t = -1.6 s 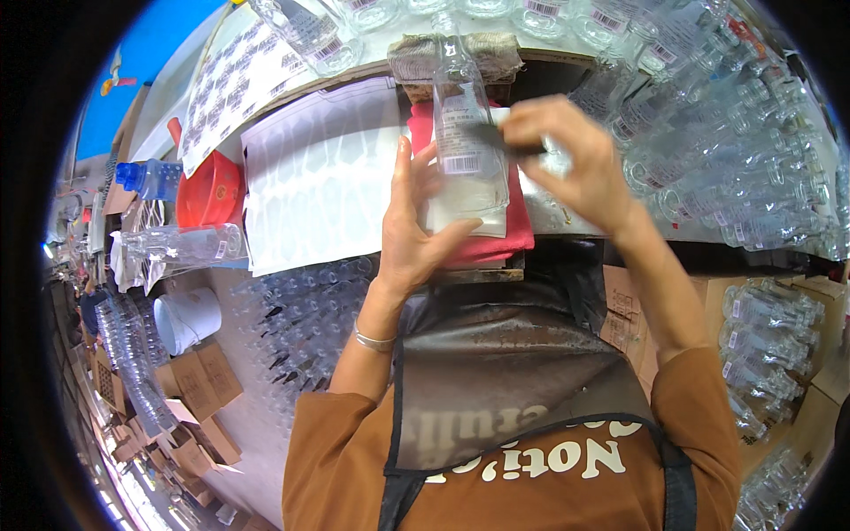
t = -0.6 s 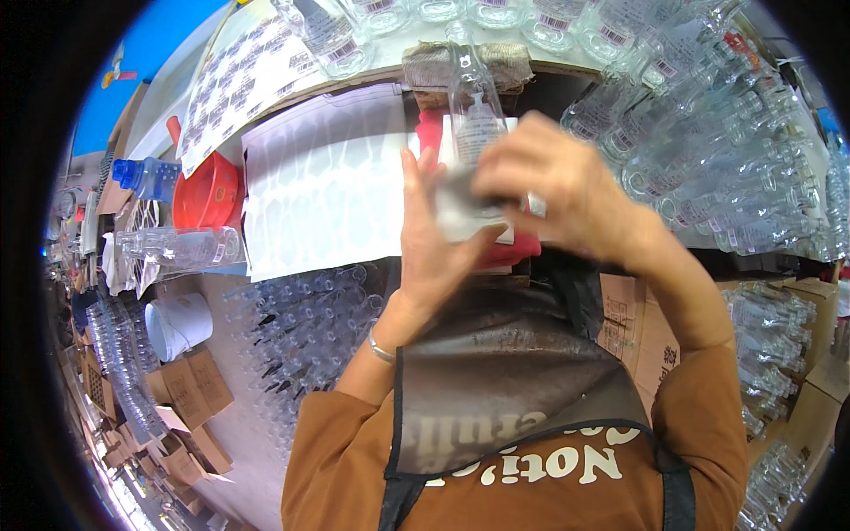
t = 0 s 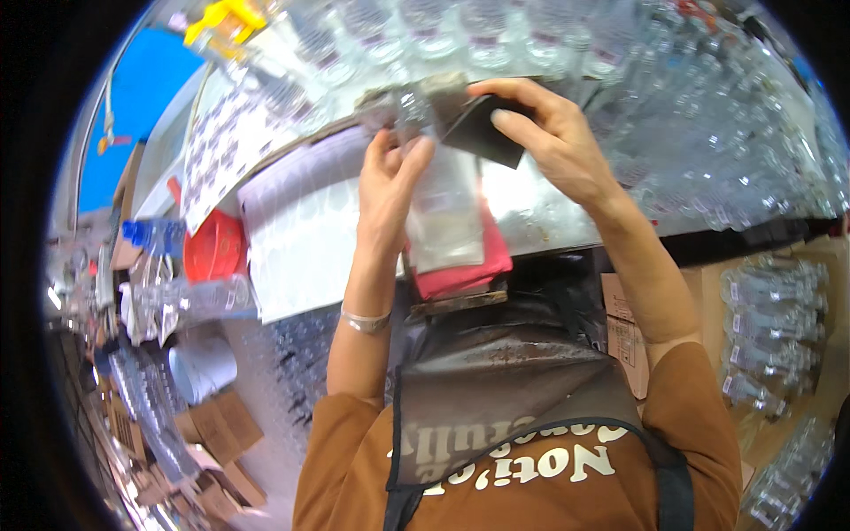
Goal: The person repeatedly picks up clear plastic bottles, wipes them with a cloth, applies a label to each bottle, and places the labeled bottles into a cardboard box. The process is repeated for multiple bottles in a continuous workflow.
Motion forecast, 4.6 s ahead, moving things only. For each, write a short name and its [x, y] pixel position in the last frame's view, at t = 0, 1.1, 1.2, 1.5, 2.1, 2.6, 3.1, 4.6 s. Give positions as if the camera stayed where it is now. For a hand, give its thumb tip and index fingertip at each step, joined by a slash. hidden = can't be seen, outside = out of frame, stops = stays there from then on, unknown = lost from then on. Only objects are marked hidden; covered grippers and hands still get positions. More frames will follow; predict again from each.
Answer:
clear bottle with barcode label: [428, 153] [738, 430] [737, 427] [735, 413] [735, 417] [735, 417] hidden hidden
black scraper card: [486, 131] [734, 448] [734, 446] [735, 429] [760, 434] [775, 418] [795, 479] [483, 200]
clear long-necked bottle: hidden hidden hidden hidden hidden [813, 428] [796, 380] [439, 165]
left hand: [414, 149]/[381, 137] [606, 270]/[625, 212] [604, 269]/[624, 213] [592, 263]/[616, 220] [578, 259]/[601, 221] [570, 260]/[589, 222] [560, 262]/[574, 201] [448, 227]/[414, 183]
right hand: [485, 120]/[464, 102] [766, 428]/[765, 432] [765, 426]/[765, 430] [763, 413]/[764, 418] [790, 414]/[800, 421] [791, 402]/[794, 408] unknown

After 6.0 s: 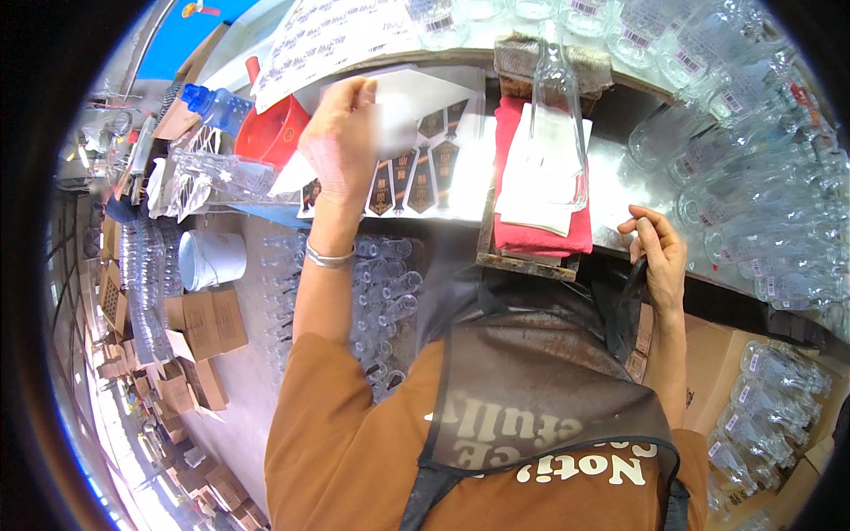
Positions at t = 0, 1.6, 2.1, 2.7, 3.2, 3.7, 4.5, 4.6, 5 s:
black scraper card: [635, 281] [842, 294] [725, 265] [685, 251] [613, 204] [605, 220] [606, 242] [608, 248] [600, 241]
black and gold tie-shaped label: [421, 183] [421, 183] [418, 186] [561, 74] [558, 131] [556, 146] [554, 140] stops
left hand: [374, 84]/[364, 84] [408, 210]/[410, 202] [413, 221]/[418, 202] [563, 118]/[572, 107] [554, 141]/[555, 89] [557, 144]/[554, 88] [556, 175]/[525, 98] [552, 187]/[521, 114] [542, 159]/[524, 116]

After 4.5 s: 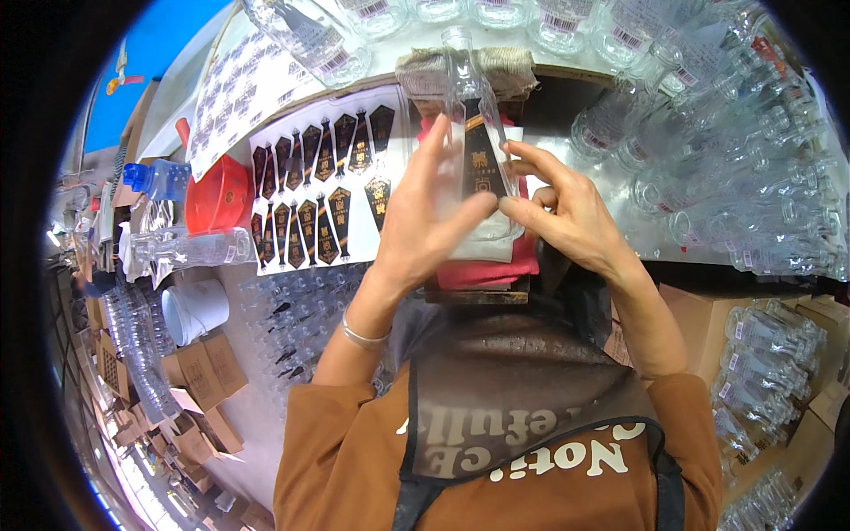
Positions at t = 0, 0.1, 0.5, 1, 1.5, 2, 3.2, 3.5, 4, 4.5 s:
black scraper card: [554, 259] [557, 267] [548, 258] [549, 259] [553, 255] [541, 177] [549, 173] [547, 128] [501, 66] [481, 55]
left hand: [488, 200]/[442, 119] [485, 215]/[441, 139] [470, 186]/[447, 136] [474, 185]/[449, 136] [473, 187]/[449, 136] [452, 89]/[451, 98] [474, 100]/[456, 98] [474, 100]/[457, 95] [482, 104]/[455, 97] [482, 103]/[456, 98]
right hand: [509, 202]/[510, 152] [515, 209]/[511, 162] [502, 186]/[504, 155] [504, 185]/[502, 156] [507, 182]/[502, 156] [490, 90]/[482, 119] [580, 112]/[541, 131] [557, 110]/[551, 83] [507, 58]/[486, 35] [492, 48]/[464, 26]

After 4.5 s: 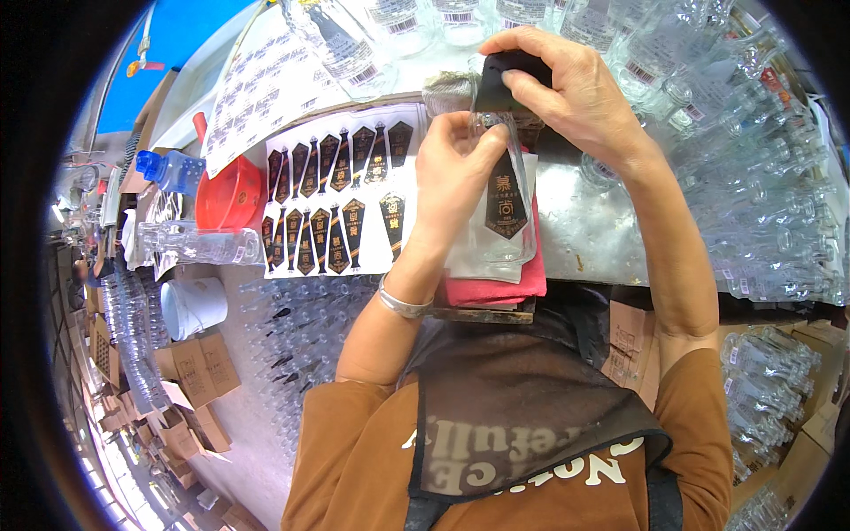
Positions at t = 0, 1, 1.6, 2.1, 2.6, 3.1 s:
black scraper card: [505, 82] [565, 123] [507, 81] [523, 179] [544, 129] [543, 147]
left hand: [501, 128]/[475, 120] [475, 114]/[483, 126] [492, 148]/[480, 124] [461, 158]/[457, 131] [485, 124]/[487, 121] [471, 150]/[463, 134]
right hand: [515, 77]/[491, 53] [572, 110]/[565, 83] [513, 78]/[488, 46] [534, 181]/[515, 171] [559, 144]/[541, 118] [559, 154]/[536, 136]

